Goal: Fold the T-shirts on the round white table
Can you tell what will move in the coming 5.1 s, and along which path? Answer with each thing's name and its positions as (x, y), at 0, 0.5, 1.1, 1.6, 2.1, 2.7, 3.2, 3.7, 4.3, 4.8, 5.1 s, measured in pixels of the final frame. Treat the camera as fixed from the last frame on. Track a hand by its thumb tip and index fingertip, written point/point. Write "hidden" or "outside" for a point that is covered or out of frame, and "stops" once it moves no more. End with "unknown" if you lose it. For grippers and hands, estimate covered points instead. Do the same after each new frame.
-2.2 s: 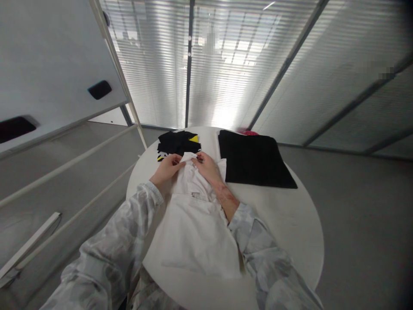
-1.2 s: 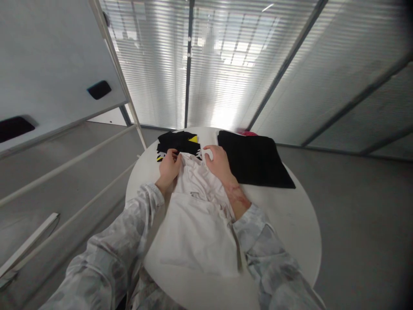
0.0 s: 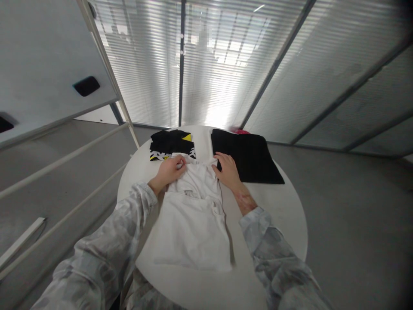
white T-shirt: (192, 213) (192, 212) (194, 214) (196, 213) (195, 214) (193, 212) (197, 211) (195, 212) (196, 188) stops
left hand: (185, 167)/(184, 164) (185, 166)/(184, 166) (206, 164)/(202, 161) (218, 158)/(216, 157) (218, 154)/(216, 155) (210, 163)/(204, 163) (200, 168)/(192, 169) (177, 202)/(171, 199) (186, 156)/(177, 155) (181, 189)/(173, 178) (180, 219)/(178, 194)
right hand: (215, 166)/(213, 158) (215, 166)/(215, 158) (213, 183)/(215, 181) (218, 185)/(214, 181) (220, 183)/(217, 180) (219, 184)/(221, 190) (210, 198)/(217, 195) (217, 206)/(216, 202) (218, 158)/(220, 148) (214, 198)/(218, 189) (219, 218)/(223, 204)

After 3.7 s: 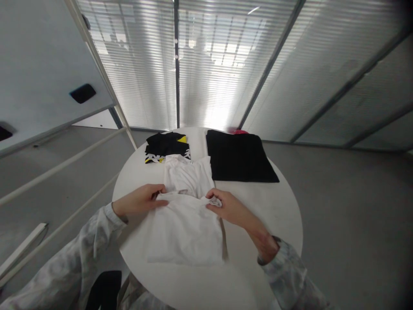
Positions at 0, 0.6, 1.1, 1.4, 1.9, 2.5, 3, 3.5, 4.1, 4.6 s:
white T-shirt: (187, 212) (189, 188) (187, 188) (189, 189) (187, 195) (186, 207) (186, 206) (187, 205) (187, 205) (186, 201)
left hand: (169, 202)/(164, 200) (178, 157)/(171, 156) (173, 190)/(166, 179) (171, 219)/(171, 194) (156, 228)/(160, 215) (153, 233)/(149, 226) (163, 195)/(158, 191) (178, 206)/(183, 190) (180, 193)/(182, 175) (174, 182)/(169, 166)
right hand: (208, 205)/(207, 201) (210, 158)/(212, 148) (206, 198)/(211, 189) (211, 217)/(215, 203) (222, 227)/(228, 228) (225, 229)/(226, 228) (213, 195)/(212, 190) (196, 213)/(194, 192) (194, 202)/(196, 180) (192, 195)/(196, 174)

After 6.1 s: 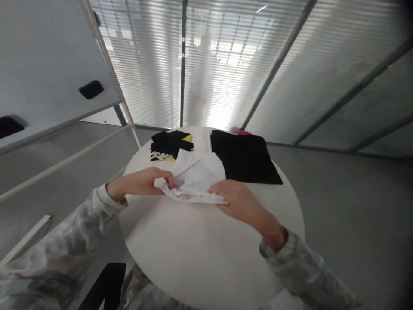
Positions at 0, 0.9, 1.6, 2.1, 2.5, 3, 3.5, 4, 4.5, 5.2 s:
white T-shirt: (196, 177) (195, 197) (189, 219) (189, 213) (187, 211) (186, 210) (187, 210) (189, 207) stops
left hand: (169, 195)/(172, 189) (188, 195)/(191, 180) (177, 175)/(175, 176) (175, 174)/(171, 173) (172, 182)/(163, 182) (169, 179)/(161, 181) (180, 185)/(180, 179) (172, 183)/(174, 169) (173, 193)/(178, 175) (171, 182)/(178, 169)
right hand: (215, 199)/(211, 195) (201, 208)/(201, 185) (207, 176)/(206, 173) (202, 186)/(199, 183) (189, 213)/(193, 205) (191, 213)/(193, 205) (190, 216)/(190, 199) (196, 211)/(202, 183) (201, 226)/(204, 191) (157, 259)/(160, 225)

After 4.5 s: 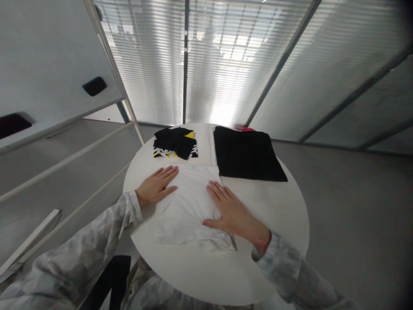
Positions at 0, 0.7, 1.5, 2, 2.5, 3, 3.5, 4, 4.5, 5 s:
white T-shirt: (192, 205) (192, 202) (191, 204) (191, 202) (191, 202) (193, 202) (200, 204) (201, 196) (200, 192) (201, 195)
left hand: (176, 189)/(181, 171) (174, 178)/(181, 165) (175, 179)/(181, 165) (177, 188)/(181, 165) (175, 182)/(176, 162) (163, 248)/(182, 223) (161, 205)/(167, 197) (172, 155)/(172, 160) (187, 230)/(201, 203) (169, 239)/(188, 210)
right hand: (204, 222)/(207, 187) (161, 252)/(164, 220) (152, 255)/(144, 242) (193, 190)/(200, 171) (197, 191)/(206, 171) (219, 253)/(206, 225) (238, 210)/(237, 200) (222, 168)/(226, 160) (210, 214)/(208, 189) (231, 214)/(227, 193)

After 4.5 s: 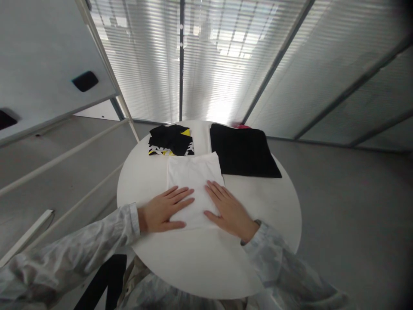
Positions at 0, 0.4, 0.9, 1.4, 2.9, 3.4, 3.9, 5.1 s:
white T-shirt: (196, 189) (197, 193) (198, 192) (197, 193) (230, 151) (234, 150) (238, 153) (234, 151)
left hand: (183, 228)/(197, 201) (164, 238)/(184, 208) (179, 166)/(171, 161) (179, 161)/(173, 158) (217, 137)/(211, 131) (213, 161)/(207, 160) (218, 169)/(216, 167) (229, 179)/(228, 162)
right hand: (206, 211)/(204, 187) (227, 211)/(223, 191) (217, 170)/(221, 160) (215, 163)/(215, 159) (253, 132)/(263, 125) (249, 169)/(255, 166) (266, 170)/(268, 168) (239, 146)/(244, 139)

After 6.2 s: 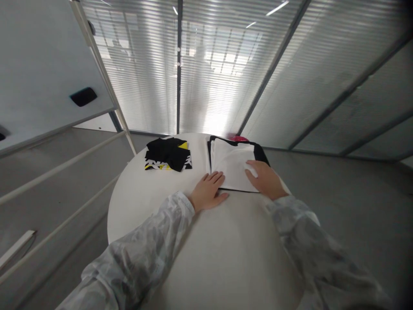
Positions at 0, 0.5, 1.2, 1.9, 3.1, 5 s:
left hand: (228, 195)/(228, 178) (227, 195)/(226, 177) (225, 195)/(225, 177) (225, 195)/(225, 177) (225, 195)/(225, 176) (213, 138)/(211, 136)
right hand: (246, 171)/(244, 163) (217, 146)/(221, 144) (217, 146)/(214, 139) unknown

